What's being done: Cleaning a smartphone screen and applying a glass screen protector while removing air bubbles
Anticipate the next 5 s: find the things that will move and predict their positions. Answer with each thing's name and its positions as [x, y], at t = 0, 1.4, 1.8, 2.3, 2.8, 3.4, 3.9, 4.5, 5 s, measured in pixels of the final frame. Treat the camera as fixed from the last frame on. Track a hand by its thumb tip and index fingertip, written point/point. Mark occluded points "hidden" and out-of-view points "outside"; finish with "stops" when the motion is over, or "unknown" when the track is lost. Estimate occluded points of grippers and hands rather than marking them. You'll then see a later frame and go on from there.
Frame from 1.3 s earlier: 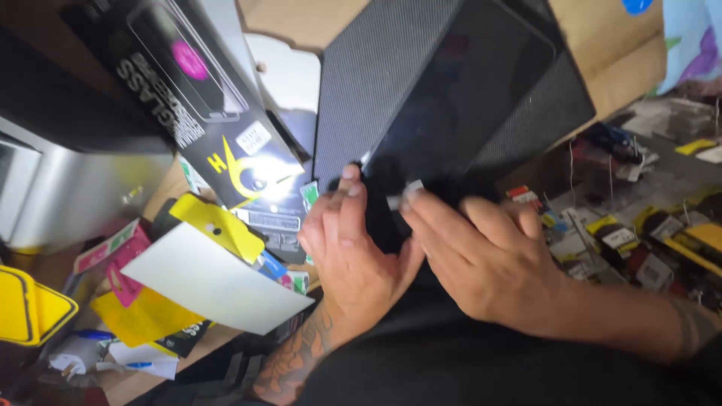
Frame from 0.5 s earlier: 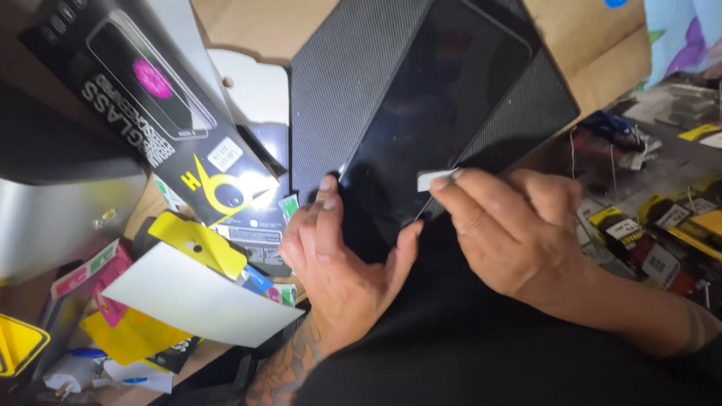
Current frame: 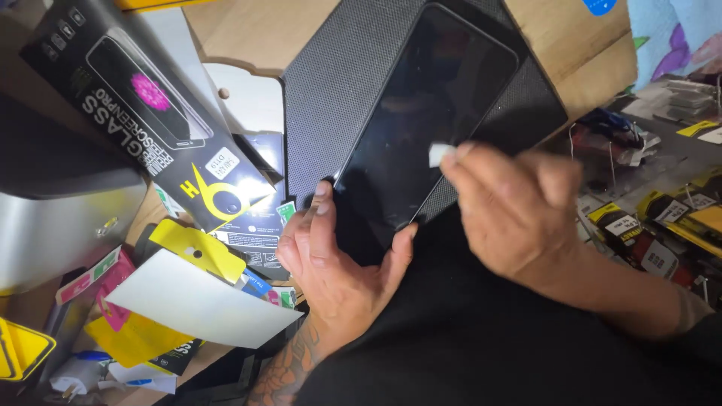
small white cleaning wipe: [442, 155] [455, 124] [401, 169] [369, 134] [367, 108] [375, 154] [414, 145] [451, 89] [399, 175]
right hand: [454, 171]/[443, 155] [446, 164]/[440, 152] [431, 177]/[427, 164] [394, 180]/[379, 151] [389, 174]/[369, 129] [398, 192]/[378, 145] [438, 177]/[418, 138] [450, 142]/[432, 113] [422, 211]/[403, 183]

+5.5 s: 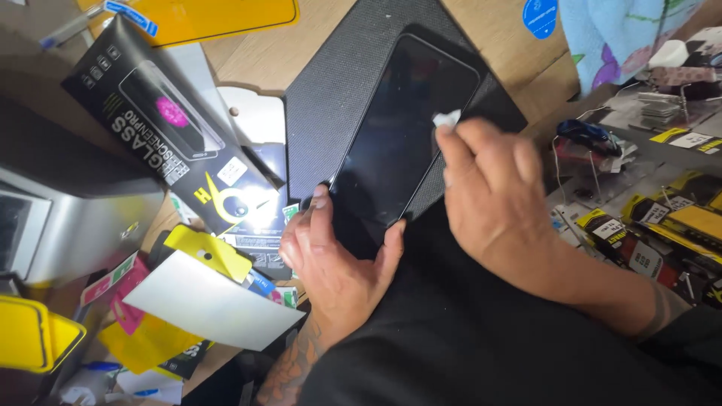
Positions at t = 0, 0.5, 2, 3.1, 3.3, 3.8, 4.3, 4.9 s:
small white cleaning wipe: [447, 118] [455, 96] [365, 159] [424, 124] [387, 122] hidden hidden hidden
left hand: [401, 227]/[317, 195] [401, 226]/[316, 196] [400, 226]/[334, 196] [454, 172]/[400, 130] [456, 176]/[403, 131] [428, 158]/[363, 114] [441, 142]/[381, 83] [450, 124]/[391, 55]
right hand: [456, 150]/[447, 120] [470, 132]/[451, 108] [383, 192]/[364, 171] [478, 142]/[449, 125] [482, 140]/[451, 118] [482, 125]/[450, 97] [490, 108]/[456, 77] [492, 96]/[458, 71]

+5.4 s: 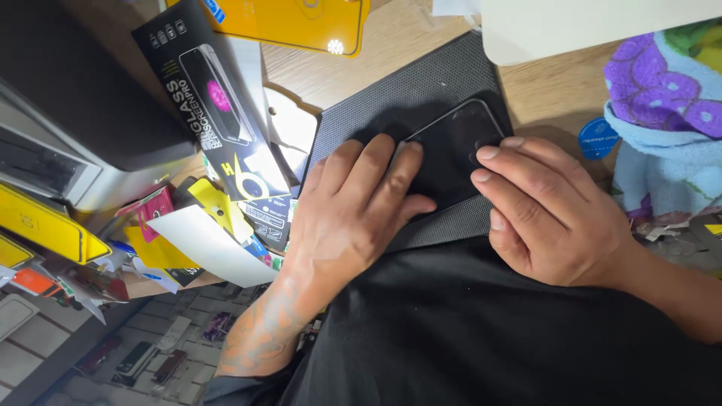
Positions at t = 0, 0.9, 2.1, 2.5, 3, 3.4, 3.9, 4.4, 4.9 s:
small white cleaning wipe: [403, 147] [440, 114] [450, 139] [459, 154] [465, 131] [456, 100] [442, 143] [417, 146] [348, 209]
left hand: [436, 200]/[414, 146] [465, 212]/[432, 125] [444, 212]/[434, 157] [400, 243]/[366, 195] [384, 238]/[318, 204] [386, 238]/[322, 205] [378, 240]/[315, 184] [367, 251]/[304, 202] [350, 242]/[290, 207]
right hand: [497, 209]/[480, 168] [511, 207]/[497, 157] [467, 162]/[457, 147] [466, 210]/[450, 168] [473, 181]/[451, 142] [472, 163]/[450, 128] [452, 190]/[426, 165] [432, 192]/[406, 171] [375, 230]/[355, 223]

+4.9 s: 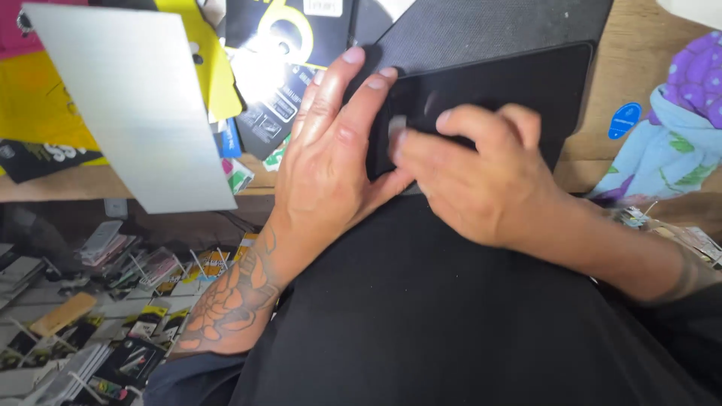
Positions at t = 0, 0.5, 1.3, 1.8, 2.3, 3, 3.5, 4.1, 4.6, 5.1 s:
small white cleaning wipe: [397, 129] [440, 142] [414, 91] [421, 140] [556, 97] [551, 115] [591, 68] [592, 54] [510, 106] [448, 85]
left hand: [422, 155]/[380, 80] [427, 187]/[382, 76] [424, 180]/[382, 82] [436, 169]/[391, 75] [434, 180]/[388, 99] [448, 179]/[414, 99] [448, 176]/[411, 94] [449, 176]/[412, 96] [451, 176]/[414, 105] [446, 178]/[393, 112]
right hand: [425, 160]/[396, 148] [494, 174]/[462, 137] [428, 140]/[412, 125] [471, 176]/[455, 145] [555, 139]/[527, 136] [544, 169]/[528, 133] [576, 130]/[562, 95] [580, 101]/[570, 68] [516, 167]/[498, 136] [446, 115]/[451, 106]

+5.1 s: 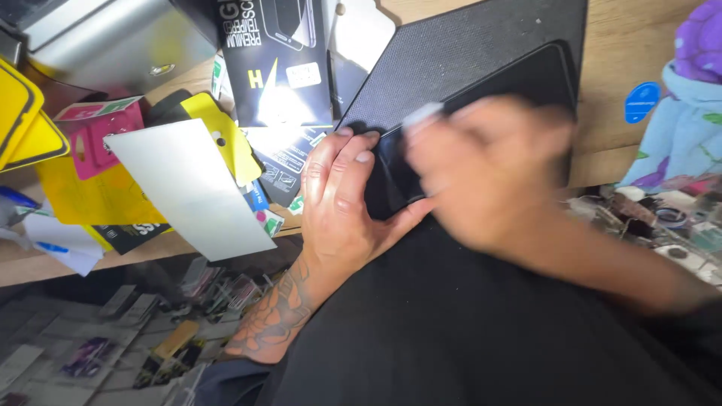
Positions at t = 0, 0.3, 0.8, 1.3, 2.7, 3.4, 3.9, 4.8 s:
small white cleaning wipe: [422, 115] [413, 120] [460, 154] [493, 151] [508, 141] [398, 177] [555, 103] [574, 104]
left hand: [435, 201]/[372, 153] [427, 204]/[371, 149] [428, 213]/[371, 159] [424, 226]/[367, 154] [420, 230]/[359, 155] [423, 218]/[360, 146] [435, 215]/[372, 140] [454, 205]/[391, 135]
right hand: [426, 142]/[430, 133] [445, 143]/[424, 128] [476, 183]/[453, 170] [508, 188]/[484, 161] [515, 186]/[491, 167] [429, 197]/[407, 178] [524, 150]/[523, 153] [573, 158]/[558, 123]

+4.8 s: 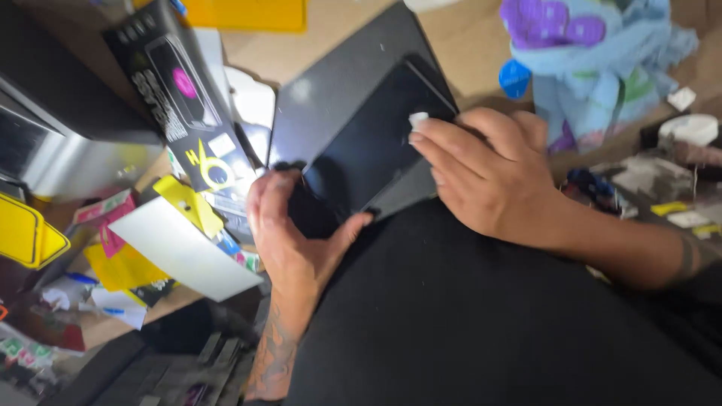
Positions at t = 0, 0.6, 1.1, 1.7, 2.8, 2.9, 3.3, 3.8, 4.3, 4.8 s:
small white cleaning wipe: [419, 121] [409, 137] [418, 96] [419, 100] [379, 97] [382, 90] [387, 76] [379, 77] [392, 73] [389, 76]
left hand: [369, 223]/[293, 181] [411, 222]/[357, 172] [455, 156]/[419, 99] [442, 144]/[419, 98] [432, 159]/[385, 92] [431, 161]/[382, 89] [431, 157]/[391, 78] [425, 153]/[384, 77] [423, 161]/[392, 71] [424, 164]/[394, 72]
right hand: [441, 162]/[422, 136] [443, 172]/[422, 142] [448, 159]/[455, 115] [441, 150]/[452, 111] [439, 156]/[446, 116] [436, 159]/[443, 119] stops

